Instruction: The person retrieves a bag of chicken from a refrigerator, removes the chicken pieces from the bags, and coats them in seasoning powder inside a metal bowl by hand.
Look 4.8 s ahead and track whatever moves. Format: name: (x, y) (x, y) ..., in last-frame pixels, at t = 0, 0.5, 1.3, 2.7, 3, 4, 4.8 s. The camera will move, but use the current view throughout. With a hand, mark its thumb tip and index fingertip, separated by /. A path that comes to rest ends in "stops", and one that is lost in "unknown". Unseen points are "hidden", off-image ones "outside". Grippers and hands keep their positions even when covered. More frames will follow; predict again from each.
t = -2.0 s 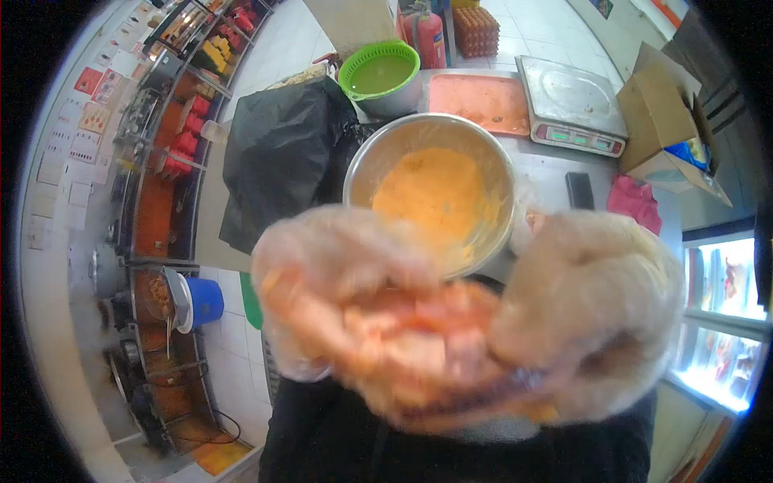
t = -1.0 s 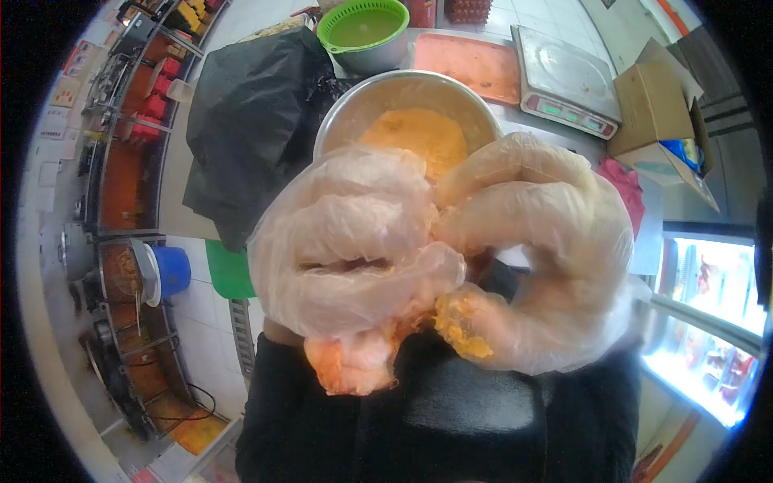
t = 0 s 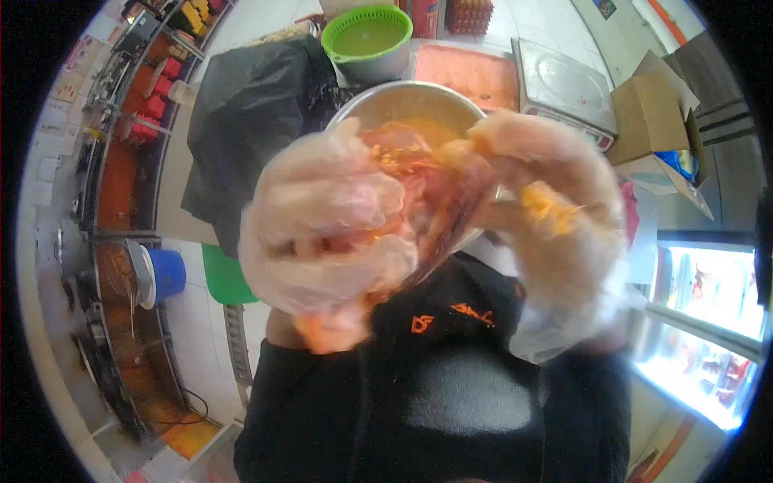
raw chicken piece: (411, 211) (403, 162) (400, 164) (389, 230) (387, 135) (392, 157) (392, 157)
clear plastic bag of chicken: (553, 226) (553, 226) (553, 226) (553, 226) (553, 226) (518, 236) hidden
left hand: (404, 322)/(426, 269) (344, 164)/(329, 119) (384, 146)/(393, 124) (413, 194)/(388, 101) (307, 99)/(255, 77) (518, 210)/(508, 210) (470, 232)/(486, 158)
right hand: (536, 208)/(492, 131) (455, 157)/(437, 101) (392, 187)/(403, 140) (403, 259)/(380, 222) (429, 153)/(426, 84) (505, 223)/(507, 214) (496, 263)/(507, 220)

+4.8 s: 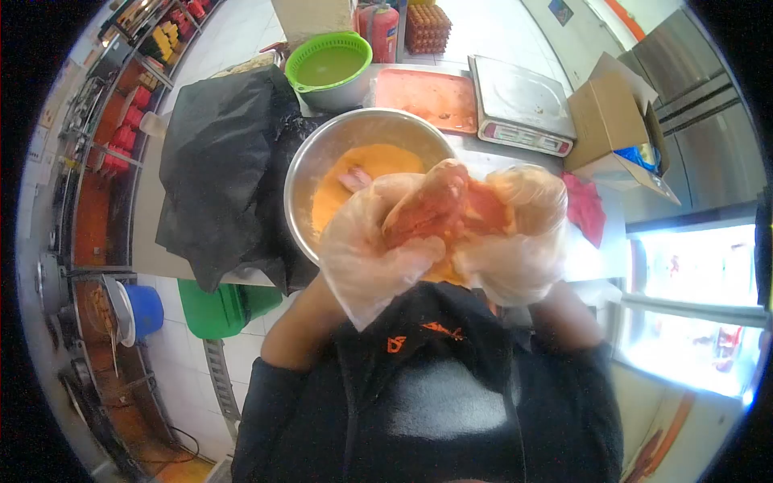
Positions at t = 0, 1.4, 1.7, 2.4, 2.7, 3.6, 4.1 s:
raw chicken piece: (444, 211) (368, 436) (365, 432) (342, 190) (342, 183) (359, 230) (355, 228)
left hand: (430, 252)/(440, 182) (289, 385)/(256, 387) (270, 369)/(229, 360) (335, 218)/(307, 188) (334, 201)/(302, 174) (350, 257)/(343, 233) (406, 235)/(416, 217)
right hand: (458, 276)/(464, 237) (341, 359)/(313, 330) (323, 352)/(288, 318) (303, 219)/(300, 197) (324, 174)/(325, 199) (350, 185)/(339, 193) (401, 216)/(405, 207)

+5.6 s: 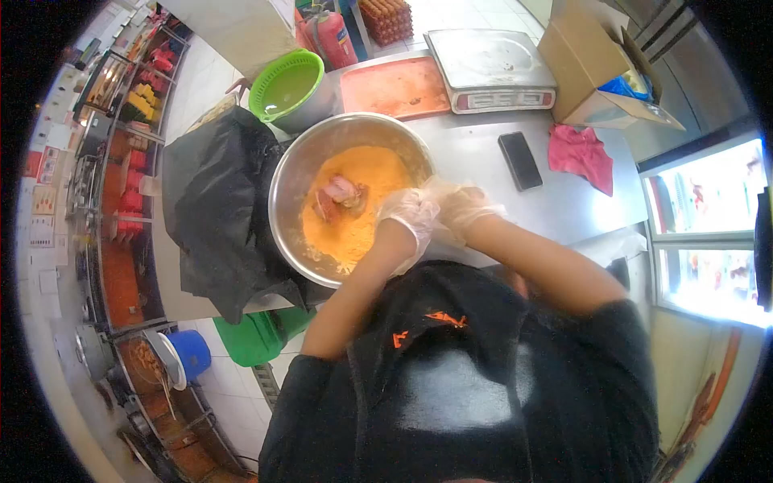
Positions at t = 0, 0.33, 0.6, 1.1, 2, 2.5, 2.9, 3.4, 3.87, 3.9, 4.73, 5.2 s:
raw chicken piece: hidden hidden (446, 209) (392, 215) (374, 214) (335, 221) (341, 208) (332, 220) (316, 197) (313, 192) (303, 205) (297, 202)
clear plastic bag of chicken: (444, 208) (442, 218) (436, 224) hidden hidden hidden hidden (455, 224) stops
left hand: (432, 203)/(427, 211) (428, 211)/(425, 219) (402, 220)/(399, 220) (395, 240)/(363, 187) (362, 269)/(328, 257) (330, 237)/(239, 219) (304, 217)/(277, 209) (274, 219)/(254, 207) (273, 186)/(253, 162) (270, 184)/(251, 157) (299, 229)/(236, 181) (265, 203)/(242, 177)
right hand: (428, 217)/(432, 202) (426, 232)/(420, 215) (443, 218)/(435, 191) (404, 254)/(388, 204) (361, 286)/(335, 221) (362, 245)/(314, 169) (354, 221)/(326, 188) (333, 197)/(322, 185) (330, 196)/(315, 190) (334, 192)/(316, 188) (322, 209)/(298, 200) (316, 221)/(311, 215)

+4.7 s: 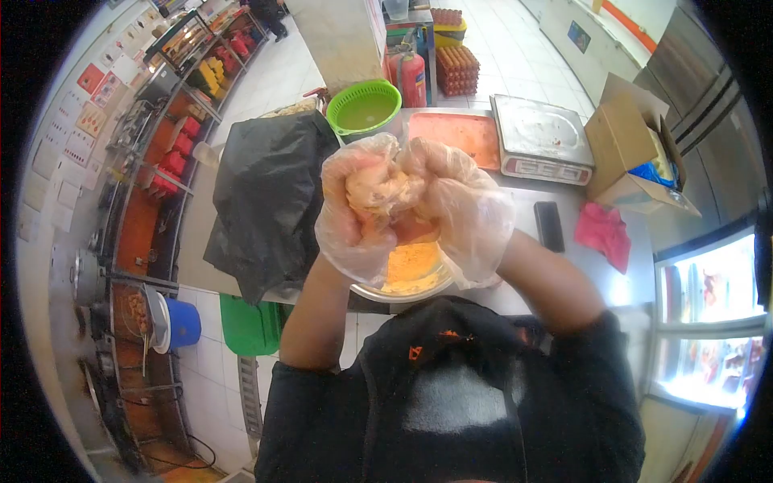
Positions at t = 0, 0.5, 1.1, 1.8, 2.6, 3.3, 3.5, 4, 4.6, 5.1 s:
raw chicken piece: (390, 202) (377, 201) (363, 215) (352, 218) (352, 218) (352, 218) (352, 218) hidden hidden hidden
raw chicken piece: hidden hidden hidden hidden (491, 243) (416, 240) (405, 250) (426, 231) (421, 238) (401, 247)
clear plastic bag of chicken: (499, 247) (499, 247) (487, 259) (481, 265) (479, 263) (515, 262) (525, 262) (550, 261) stops
left hand: (397, 211)/(364, 159) (372, 186)/(360, 160) (355, 189)/(349, 175) (472, 250)/(467, 253) (457, 246)/(451, 253) (405, 305)/(423, 235) (398, 267)/(401, 226) (405, 232)/(415, 218) (434, 242)/(423, 220) (422, 264)/(405, 234)
right hand: (422, 200)/(411, 187) (399, 215)/(396, 210) (409, 236)/(403, 227) (455, 260)/(460, 253) (488, 240)/(482, 234) (464, 247)/(465, 232) (454, 261)/(446, 217) (431, 236)/(421, 201) (427, 236)/(433, 228) (412, 253)/(415, 239)

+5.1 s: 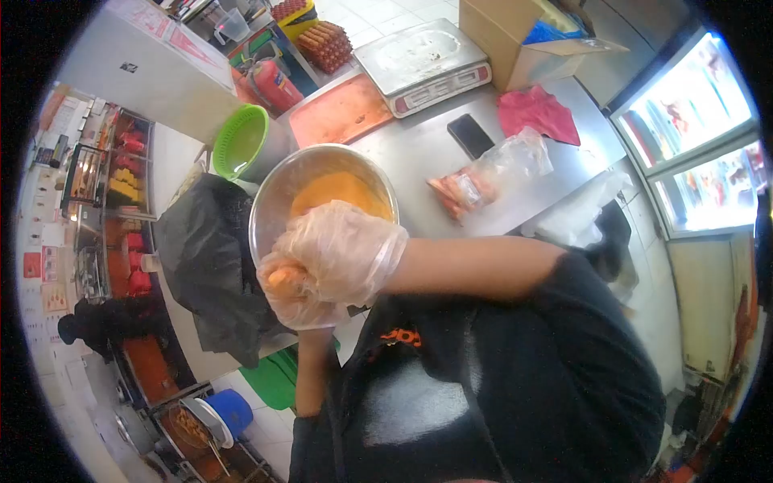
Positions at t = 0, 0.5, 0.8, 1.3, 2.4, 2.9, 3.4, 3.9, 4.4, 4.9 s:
raw chicken piece: (287, 275) (288, 271) (276, 279) (277, 271) (301, 271) (282, 284) (272, 295) (277, 297) (301, 284) (272, 303)
left hand: (323, 275)/(291, 257) (300, 287)/(259, 251) (285, 282)/(238, 251) (245, 279)/(249, 247) (245, 242)/(288, 206) (231, 283)/(260, 241) (230, 295)/(249, 263) (259, 281)/(283, 257) (266, 278)/(284, 255) (240, 282)/(242, 265)
right hand: (292, 280)/(293, 262) (286, 251)/(292, 250) (294, 298)/(255, 264) (300, 259)/(261, 249) (312, 270)/(274, 243) (292, 276)/(250, 250) (274, 303)/(240, 269) (268, 295)/(236, 279) (289, 275)/(271, 269) (289, 336)/(234, 257)

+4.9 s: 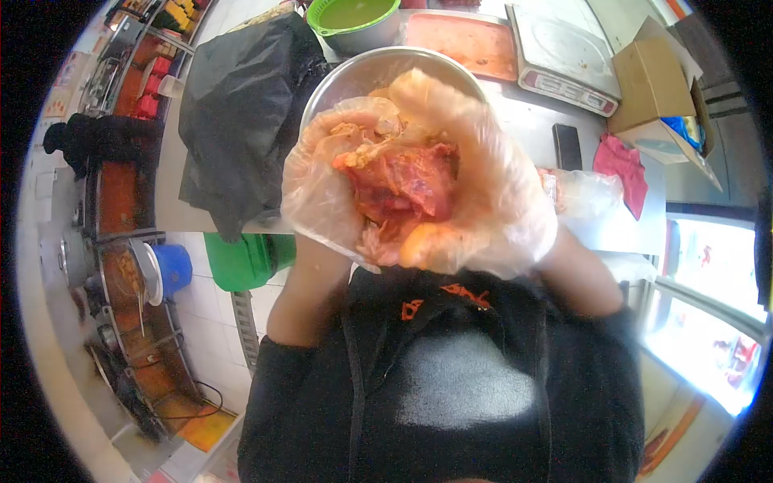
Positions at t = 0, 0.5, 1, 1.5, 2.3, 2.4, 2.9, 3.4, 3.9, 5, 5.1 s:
raw chicken piece: (401, 193) (408, 200) (395, 194) (394, 179) (375, 153) (372, 152) (382, 161) (377, 190) (372, 217) (387, 160) (387, 160)
left hand: (351, 137)/(369, 116) (354, 132)/(380, 117) (335, 129)/(361, 114) (346, 128)/(369, 110) (363, 125)/(369, 110) (358, 125)/(364, 110) (346, 150)/(341, 138) (301, 131)/(342, 108) (305, 143)/(351, 114) (403, 108)/(395, 92) (452, 109)/(446, 91)
right hand: (405, 253)/(402, 96) (431, 192)/(379, 145) (415, 170)/(377, 119) (405, 165)/(371, 112) (387, 130)/(380, 114) (379, 139)/(374, 121) (391, 142)/(362, 131) (385, 141)/(342, 126) (362, 184)/(335, 142) (653, 202)/(649, 197) (650, 220)/(645, 216)

